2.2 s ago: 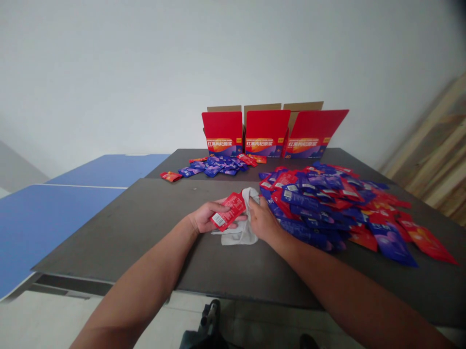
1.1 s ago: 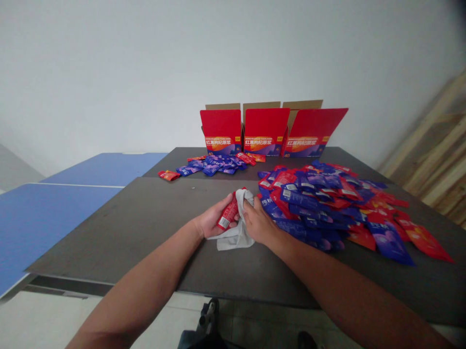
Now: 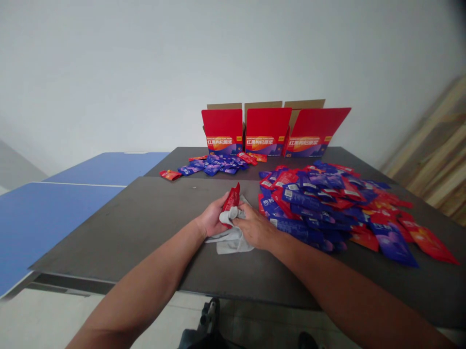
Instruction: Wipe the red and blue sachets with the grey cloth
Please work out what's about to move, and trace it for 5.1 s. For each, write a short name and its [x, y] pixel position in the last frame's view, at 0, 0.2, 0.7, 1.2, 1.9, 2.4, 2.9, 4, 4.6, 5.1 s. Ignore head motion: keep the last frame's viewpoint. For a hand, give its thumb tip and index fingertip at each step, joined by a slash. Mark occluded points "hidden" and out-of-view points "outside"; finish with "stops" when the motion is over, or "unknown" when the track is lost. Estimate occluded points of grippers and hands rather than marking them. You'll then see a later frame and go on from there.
grey cloth: [234, 236] [235, 235] [242, 229] [236, 227] [236, 233] [241, 230] [234, 238] [234, 232] [229, 234] [234, 240]
red sachet: [231, 203] [233, 208] [231, 214] [219, 192] [231, 204] [228, 214] [226, 201] [217, 199] [290, 196] [310, 200]
left hand: [231, 194]/[242, 204] [234, 196]/[241, 205] [236, 198]/[244, 214] [221, 190]/[222, 187] [232, 193]/[238, 193] [233, 200]/[240, 207] [223, 187]/[237, 200] [221, 194]/[231, 199] [281, 209]/[302, 194] [292, 197]/[306, 194]
right hand: [238, 226]/[226, 221] [241, 220]/[230, 213] [249, 208]/[246, 192] [248, 209]/[243, 195] [245, 217]/[233, 210] [250, 209]/[243, 195] [237, 223]/[229, 221] [244, 210]/[239, 200] [241, 212]/[235, 200] [239, 213]/[234, 205]

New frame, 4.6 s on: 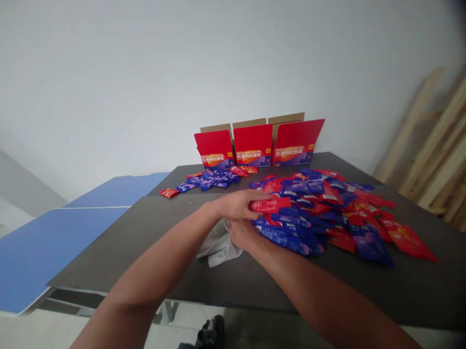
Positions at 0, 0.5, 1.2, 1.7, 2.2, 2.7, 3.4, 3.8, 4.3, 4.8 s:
grey cloth: [219, 245] [224, 251] [222, 242] [222, 241] [222, 240] [222, 248] [227, 249] [232, 241] [223, 252] [225, 252]
red sachet: [268, 206] [289, 208] [283, 208] stops
blue sachet: hidden hidden hidden [207, 182] [208, 195] [210, 217] [219, 223] [219, 226] [212, 218] [219, 226]
left hand: [259, 218]/[276, 203] [272, 206]/[284, 202] [212, 190]/[202, 182] [212, 185]/[201, 177] unknown
right hand: [230, 223]/[225, 212] [228, 224]/[224, 217] [232, 225]/[227, 218] [232, 226]/[226, 218] [231, 221]/[228, 212] [230, 229]/[218, 222] [233, 228]/[223, 220] [239, 220]/[234, 208] [230, 232]/[221, 225] [231, 228]/[224, 218]

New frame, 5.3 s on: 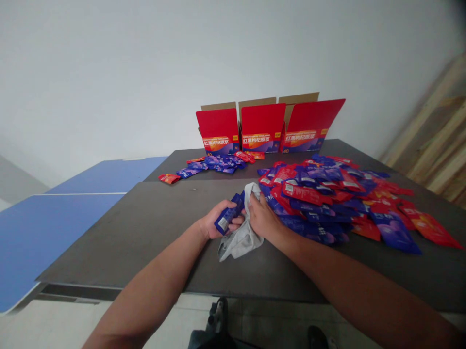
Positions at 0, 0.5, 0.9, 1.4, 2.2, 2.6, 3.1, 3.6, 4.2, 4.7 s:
grey cloth: [244, 233] [234, 242] [243, 229] [241, 221] [240, 231] [243, 228] [242, 224] [239, 235] [245, 227] [237, 235]
blue sachet: [229, 214] [224, 199] [230, 208] [217, 197] [231, 201] [232, 207] [226, 202] [232, 206] [234, 208] [230, 201]
left hand: [236, 203]/[243, 211] [224, 192]/[236, 187] [230, 198]/[241, 197] [214, 187]/[226, 185] [232, 196]/[237, 187] [233, 201]/[241, 190] [223, 188]/[239, 192] [227, 189]/[246, 200] [234, 193]/[246, 207] [226, 189]/[241, 198]
right hand: [251, 205]/[248, 192] [241, 223]/[230, 220] [251, 210]/[241, 197] [255, 204]/[248, 190] [249, 216]/[235, 209] [254, 209]/[244, 196] [251, 208]/[243, 196] [244, 218]/[231, 210] [254, 202]/[248, 192] [242, 225]/[228, 222]

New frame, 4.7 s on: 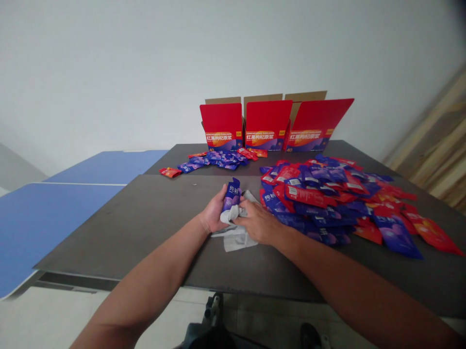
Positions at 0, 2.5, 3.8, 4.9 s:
blue sachet: hidden hidden [227, 160] [206, 181]
left hand: [228, 186]/[243, 196] [247, 175]/[253, 173] [234, 165]/[223, 159] [202, 171]/[189, 168]
right hand: [242, 222]/[229, 219] [244, 214]/[235, 205] stops

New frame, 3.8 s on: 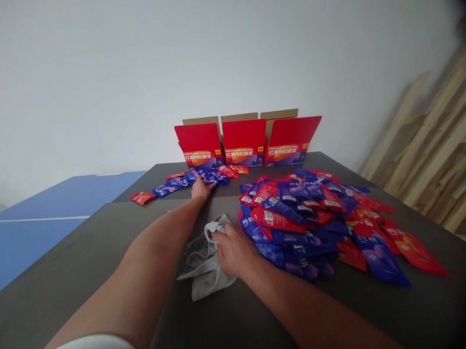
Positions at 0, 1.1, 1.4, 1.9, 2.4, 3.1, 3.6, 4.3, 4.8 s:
grey cloth: [208, 264] [208, 259] [210, 258] [210, 260] [208, 273] [217, 265] [222, 258] [217, 265] [223, 256]
blue sachet: [208, 179] [179, 209] [187, 210] [190, 202] [199, 221] [203, 234] [200, 240] [206, 232] [207, 237]
left hand: [215, 184]/[205, 179] [173, 199]/[159, 196] [183, 202]/[182, 195] [198, 211]/[195, 198] [193, 206]/[210, 203] [206, 220]/[218, 218] [206, 224]/[219, 236] [205, 210]/[220, 223] [208, 215]/[223, 234]
right hand: [219, 246]/[212, 235] [220, 242]/[211, 232] [222, 242]/[211, 232] [220, 243]/[211, 232] [219, 253]/[203, 248] [226, 239]/[216, 231] [232, 228]/[226, 213] [225, 242]/[213, 233] [235, 227]/[230, 210]

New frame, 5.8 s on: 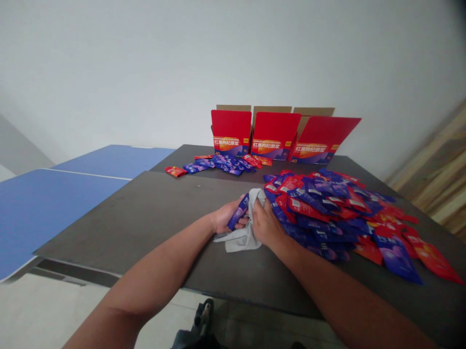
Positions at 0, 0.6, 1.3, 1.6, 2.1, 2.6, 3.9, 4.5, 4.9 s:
grey cloth: [245, 232] [242, 226] [241, 231] [243, 231] [247, 227] [237, 238] [236, 236] [244, 230] [247, 228]
blue sachet: [239, 211] [228, 195] [235, 201] [234, 208] [233, 206] [235, 201] [234, 202] [238, 213] [238, 212]
left hand: [245, 195]/[248, 212] [232, 186]/[242, 186] [235, 188]/[247, 190] [238, 195]/[246, 195] [236, 191]/[248, 199] [233, 185]/[251, 199] [230, 185]/[245, 199] [245, 195]/[250, 208] [242, 191]/[248, 212]
right hand: [256, 212]/[251, 198] [257, 209]/[254, 195] [253, 220]/[238, 209] [255, 214]/[245, 203] [258, 208]/[253, 194] [245, 226]/[232, 220] [243, 229]/[231, 225] [251, 215]/[244, 203] [256, 210]/[252, 194]

